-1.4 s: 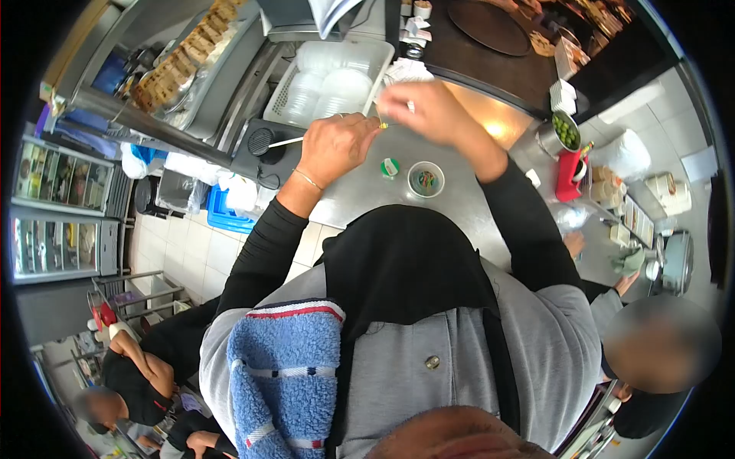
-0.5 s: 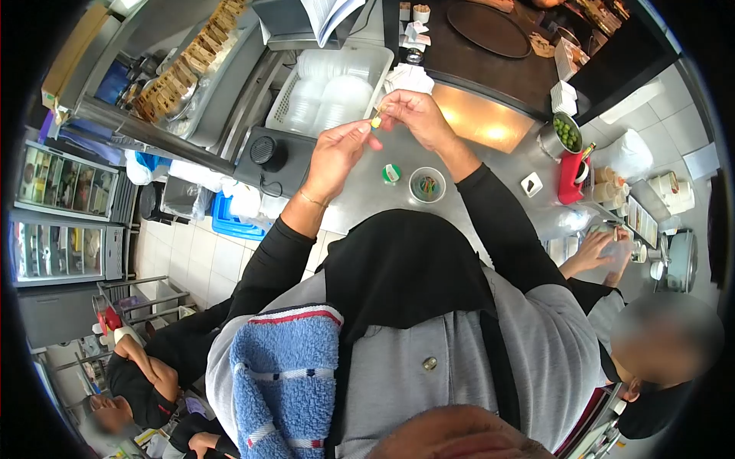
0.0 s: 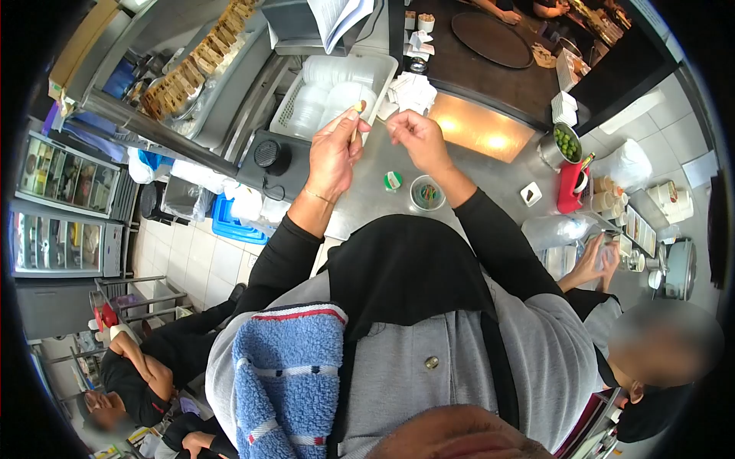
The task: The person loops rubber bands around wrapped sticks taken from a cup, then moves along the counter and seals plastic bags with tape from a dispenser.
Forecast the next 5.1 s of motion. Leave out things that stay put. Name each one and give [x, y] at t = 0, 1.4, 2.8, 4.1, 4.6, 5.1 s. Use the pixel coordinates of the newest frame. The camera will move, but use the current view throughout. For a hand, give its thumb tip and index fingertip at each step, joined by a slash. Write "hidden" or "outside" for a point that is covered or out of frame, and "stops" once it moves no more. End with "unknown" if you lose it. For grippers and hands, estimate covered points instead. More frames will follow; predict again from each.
wooden chopsticks with yellow wrapped end: [355, 124] [397, 176] [405, 164] [341, 175] [353, 183] [344, 189]
white cup of rubber bands: [427, 194] [427, 194] [427, 194] [427, 194] [424, 193] [423, 1]
small green and white packet: [393, 180] hidden hidden [419, 165] [428, 192] outside
left hand: [353, 114]/[368, 110] [396, 176]/[402, 173] [401, 164]/[399, 152] [341, 174]/[350, 175] [354, 188]/[360, 190] [338, 192]/[349, 191]
right hand: [390, 127]/[389, 127] [420, 184]/[415, 173] [416, 166]/[412, 154] [419, 175]/[415, 154] [431, 212]/[425, 170] [426, 16]/outside

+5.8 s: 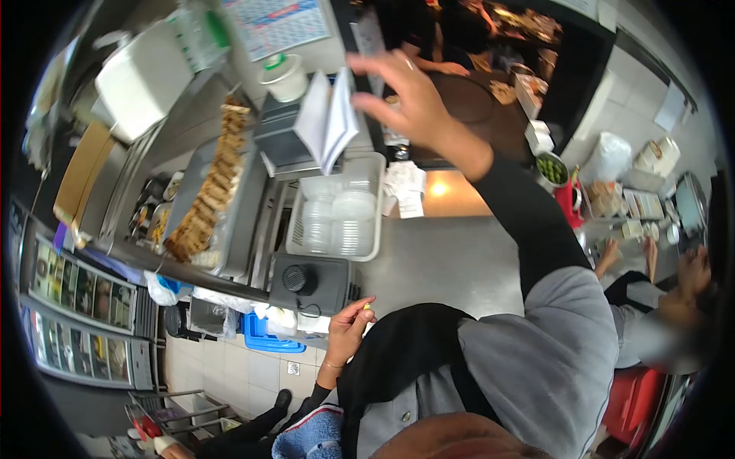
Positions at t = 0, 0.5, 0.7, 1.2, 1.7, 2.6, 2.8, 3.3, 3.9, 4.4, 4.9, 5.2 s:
wooden chopsticks with yellow wrapped end: [366, 310] [428, 313] [432, 313] [427, 259] [437, 255] [436, 271] [433, 248] [445, 274] [439, 294] [439, 304] [430, 306] [420, 304]
left hand: [371, 311]/[374, 299] [431, 313]/[431, 310] [437, 313]/[436, 314] [422, 247]/[431, 245] [412, 231]/[425, 227] [425, 246]/[430, 246] [432, 238]/[437, 240] [448, 270]/[450, 275] [440, 293]/[442, 300] [442, 302]/[442, 308] [431, 305]/[433, 308] [419, 302]/[422, 308]
right hand: [358, 105]/[354, 63] [473, 235]/[472, 233] [470, 237]/[470, 237] [437, 293]/[427, 285] [450, 286]/[441, 290] [451, 303]/[446, 300] [455, 301]/[449, 298] [468, 276]/[453, 280] [514, 205]/[482, 188] [513, 200]/[479, 184] [475, 241]/[465, 244] [469, 296]/[461, 304]

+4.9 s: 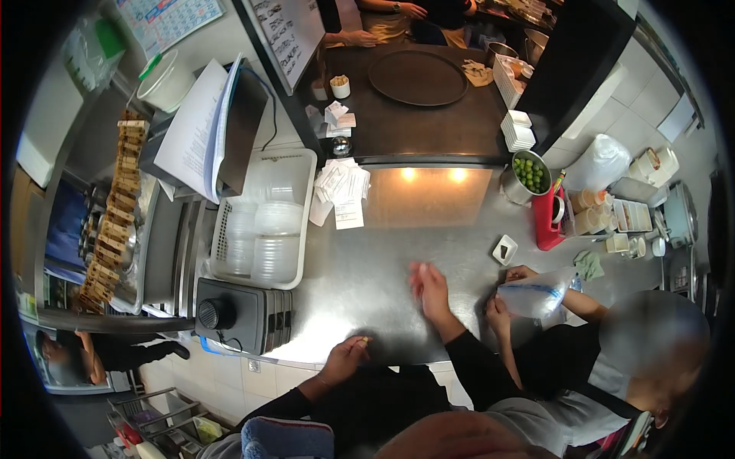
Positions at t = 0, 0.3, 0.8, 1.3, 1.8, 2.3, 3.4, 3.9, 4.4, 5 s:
wooden chopsticks with yellow wrapped end: [364, 342] [350, 344] [338, 330] [337, 326] [335, 329] [337, 325] stops
left hand: [365, 343]/[369, 343] [348, 342]/[353, 346] [337, 330]/[344, 327] [335, 328]/[343, 325] [333, 331]/[342, 329] [334, 326]/[343, 325] [335, 322]/[343, 320] [335, 322]/[343, 321] stops
right hand: [423, 266]/[411, 267] [412, 330]/[403, 337] [407, 330]/[402, 335] [406, 329]/[401, 335] [477, 300]/[435, 280] [456, 296]/[421, 284] [441, 303]/[402, 296] [435, 304]/[399, 299] [429, 305]/[394, 302] [425, 308]/[392, 304]

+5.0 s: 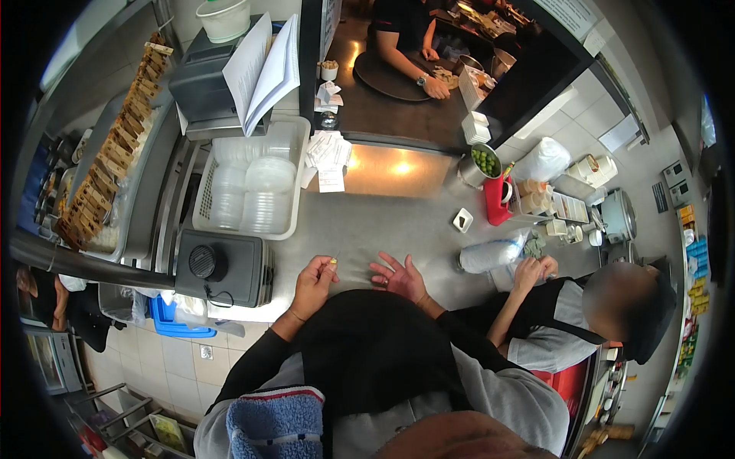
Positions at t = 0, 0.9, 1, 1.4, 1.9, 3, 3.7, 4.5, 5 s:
wooden chopsticks with yellow wrapped end: [333, 264] [340, 246] [344, 248] [346, 249] stops
left hand: [335, 266]/[336, 266] [336, 219]/[350, 212] [333, 219]/[348, 211] [335, 227]/[341, 220] [331, 234]/[337, 227] [327, 236]/[336, 228] [330, 238]/[335, 232] [342, 244]/[343, 235] [350, 255]/[349, 240]
right hand: [410, 254]/[379, 254] [355, 284]/[347, 267] [352, 286]/[346, 278] [358, 275]/[352, 284] stops

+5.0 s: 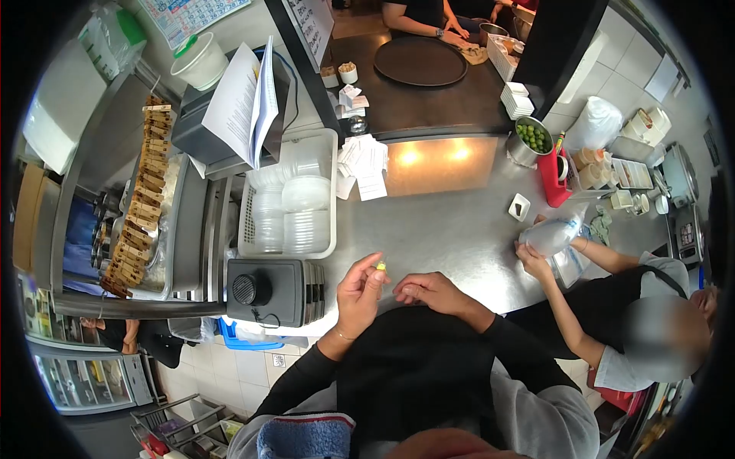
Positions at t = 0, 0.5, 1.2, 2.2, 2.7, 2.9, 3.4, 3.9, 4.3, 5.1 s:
wooden chopsticks with yellow wrapped end: [380, 271] [382, 276] [439, 347] [519, 324] [590, 293] [606, 284] [625, 276] [619, 260] [615, 258] [617, 271]
left hand: [381, 273]/[380, 256] [379, 281]/[380, 273] [432, 350]/[436, 344] [519, 322]/[522, 318] [591, 295]/[589, 291] [607, 287]/[605, 284] [627, 272]/[626, 278] [621, 260]/[619, 260] [617, 258]/[615, 256] [616, 267]/[617, 264]
right hand: [403, 288]/[396, 292] [401, 297]/[394, 296] [440, 349]/[439, 337] [519, 325]/[514, 324] [593, 295]/[589, 294] [608, 287]/[606, 288] [625, 271]/[625, 272] [619, 265]/[618, 267] [619, 265]/[617, 267] [616, 274]/[612, 273]

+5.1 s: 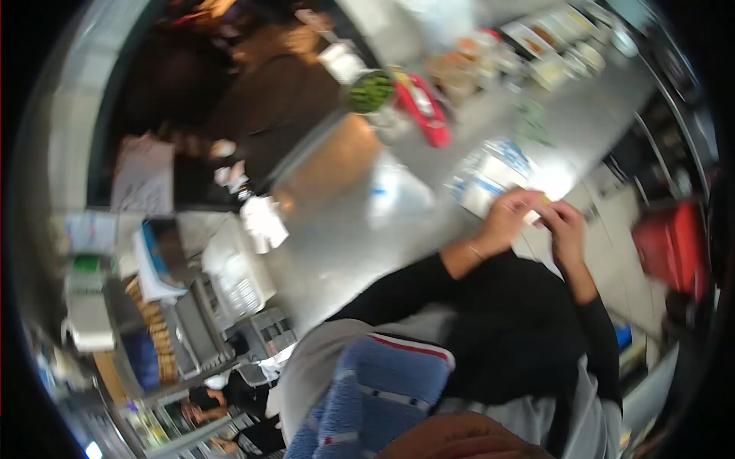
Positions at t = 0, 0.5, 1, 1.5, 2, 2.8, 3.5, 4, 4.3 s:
wooden chopsticks with yellow wrapped end: [543, 202] [630, 198] [700, 243] hidden hidden hidden [676, 368] [645, 355] [618, 357]
left hand: [533, 201]/[539, 192] [633, 196]/[632, 190] [702, 244]/[699, 242] unknown
right hand: [542, 208]/[538, 206] [636, 204]/[631, 197] [701, 250]/[699, 246] unknown

